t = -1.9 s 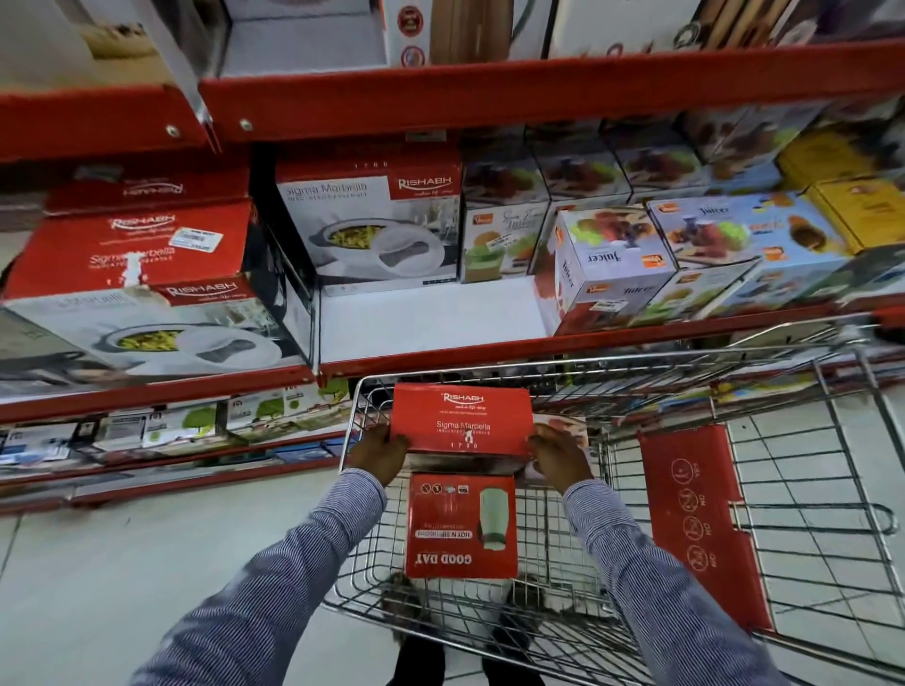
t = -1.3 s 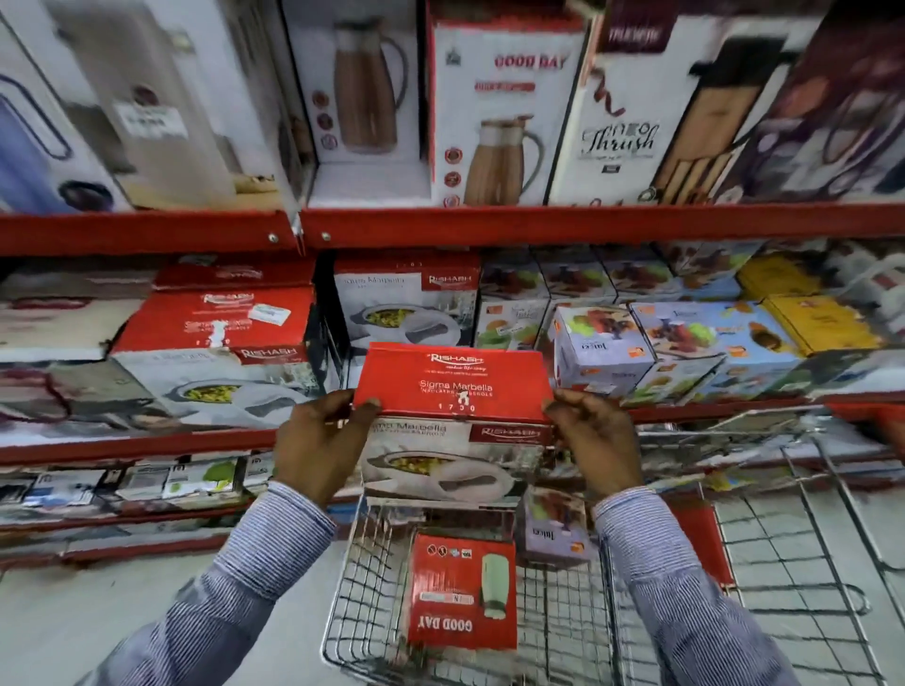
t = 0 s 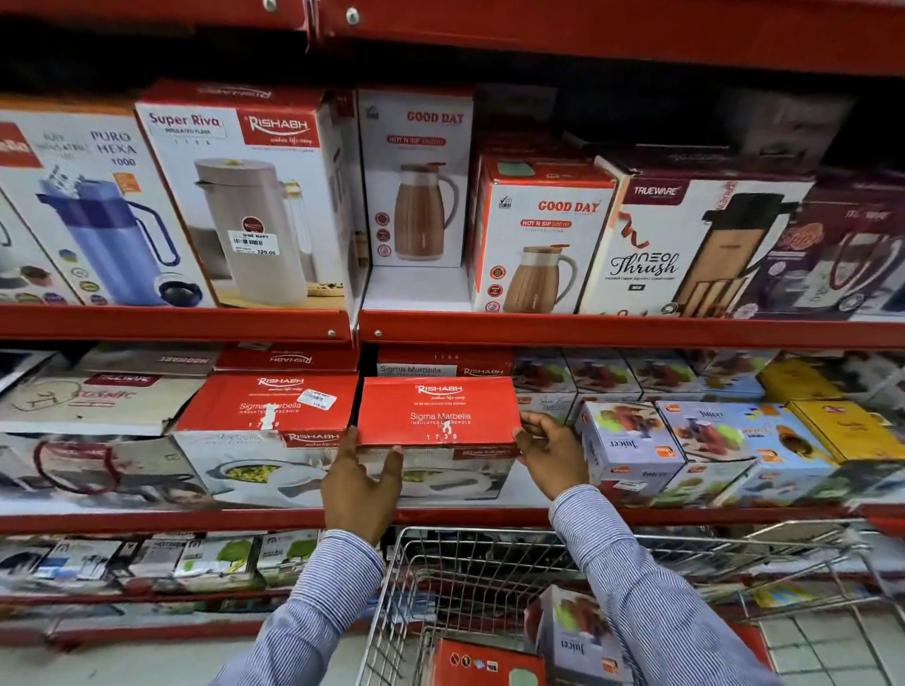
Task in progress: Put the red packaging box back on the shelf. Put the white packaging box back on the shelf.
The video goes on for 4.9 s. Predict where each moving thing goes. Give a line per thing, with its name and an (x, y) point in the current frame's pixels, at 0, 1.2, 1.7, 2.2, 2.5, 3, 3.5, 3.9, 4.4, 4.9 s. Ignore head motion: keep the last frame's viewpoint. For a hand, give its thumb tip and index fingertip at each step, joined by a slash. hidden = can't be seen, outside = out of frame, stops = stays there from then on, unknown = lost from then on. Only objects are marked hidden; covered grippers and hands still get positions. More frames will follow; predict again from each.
white juicer box: (580, 639) (580, 639) (584, 632) (612, 580) (588, 512) (558, 463) (550, 453) (552, 448) (550, 443) (554, 435)
orange and white Good Day flask box: (488, 666) (488, 666) (488, 666) (488, 666) (488, 666) (488, 666) (488, 666) (488, 666) (488, 666) outside
left hand: (395, 451)/(353, 430) (598, 639)/(573, 586) (589, 621)/(568, 638) (601, 563)/(586, 568) (590, 516)/(554, 491) (541, 503)/(524, 450) (531, 485)/(522, 440) (538, 463)/(542, 438) (548, 510)/(545, 456) outside
right hand: (515, 433)/(513, 420) (642, 656)/(634, 597) (629, 651)/(615, 652) (659, 567)/(655, 559) (643, 511)/(642, 491) (616, 479)/(611, 456) (608, 462)/(600, 440) (604, 460)/(597, 448) (609, 514)/(599, 454) outside

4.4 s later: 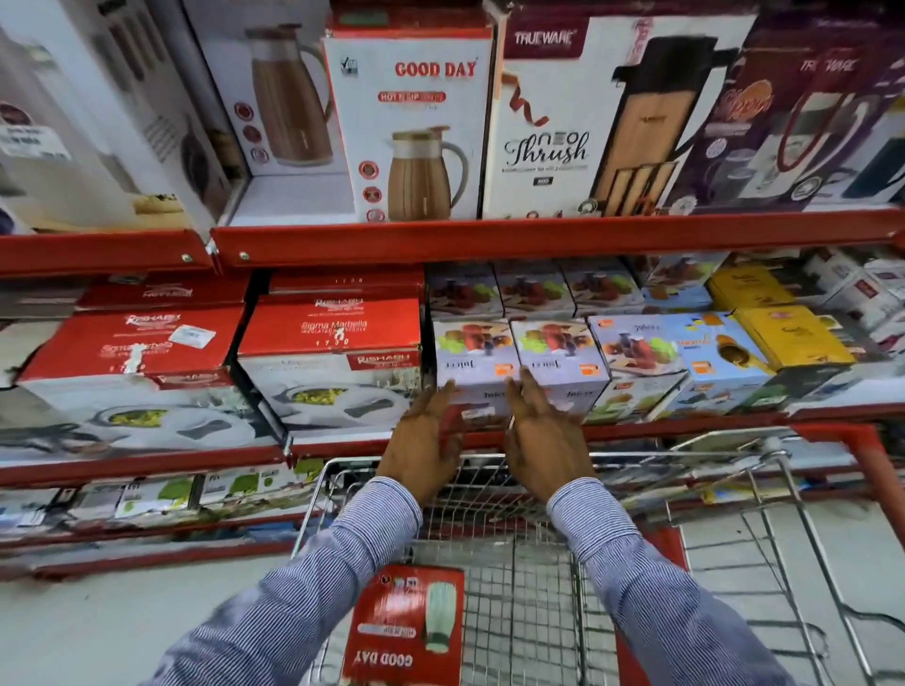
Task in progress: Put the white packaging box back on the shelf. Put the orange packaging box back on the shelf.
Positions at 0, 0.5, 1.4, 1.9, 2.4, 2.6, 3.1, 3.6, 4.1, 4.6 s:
orange and white Good Day flask box: (406, 624) (404, 625) (278, 507) outside outside outside (138, 27) (194, 64) (205, 70) (207, 72)
left hand: (455, 438)/(455, 382) (387, 619)/(348, 620) (207, 410)/(224, 374) outside outside outside outside (158, 10)/outside (164, 118)/(104, 43) (148, 120)/(107, 53)
right hand: (519, 437)/(512, 376) (462, 604)/(458, 643) (438, 381)/(424, 363) outside outside outside outside outside outside outside

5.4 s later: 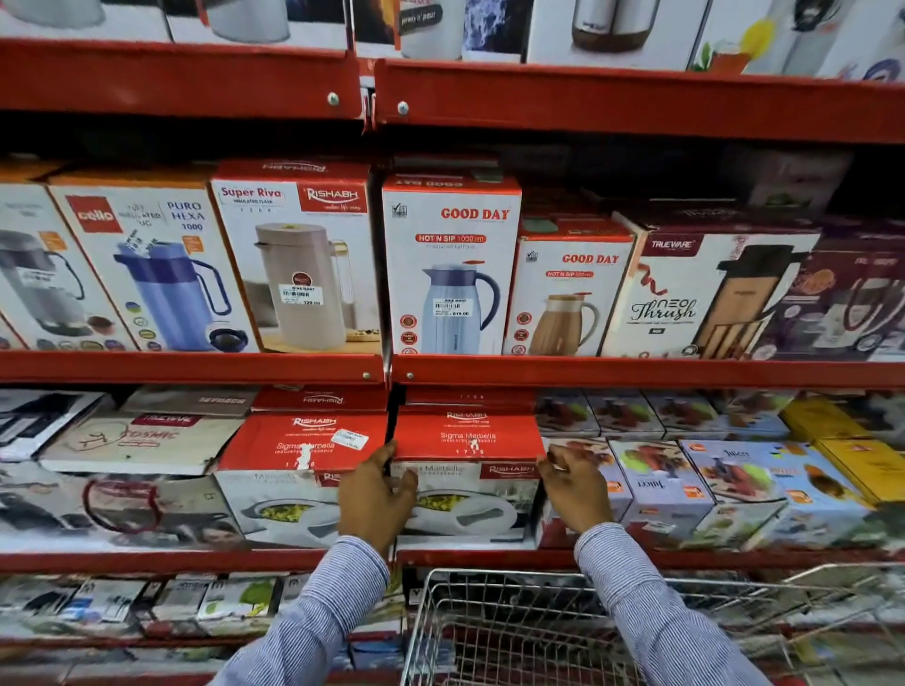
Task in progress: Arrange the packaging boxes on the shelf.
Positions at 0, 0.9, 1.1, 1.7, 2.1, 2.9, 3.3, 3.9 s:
white juicer box: (591, 478) (591, 478) (591, 478) (591, 478) (591, 478) (591, 478) (577, 488) (574, 489)
left hand: (413, 468)/(397, 437) (404, 472)/(407, 443) (407, 478)/(407, 450) (407, 461)/(401, 456) (405, 474)/(408, 476) (470, 490)/(466, 476) (582, 545)/(572, 540) (577, 537)/(560, 530)
right hand: (544, 460)/(539, 451) (549, 463)/(547, 457) (555, 470)/(549, 471) (548, 462)/(548, 463) (549, 468)/(548, 469) (582, 480)/(575, 464) (607, 510)/(595, 436) (612, 512)/(595, 436)

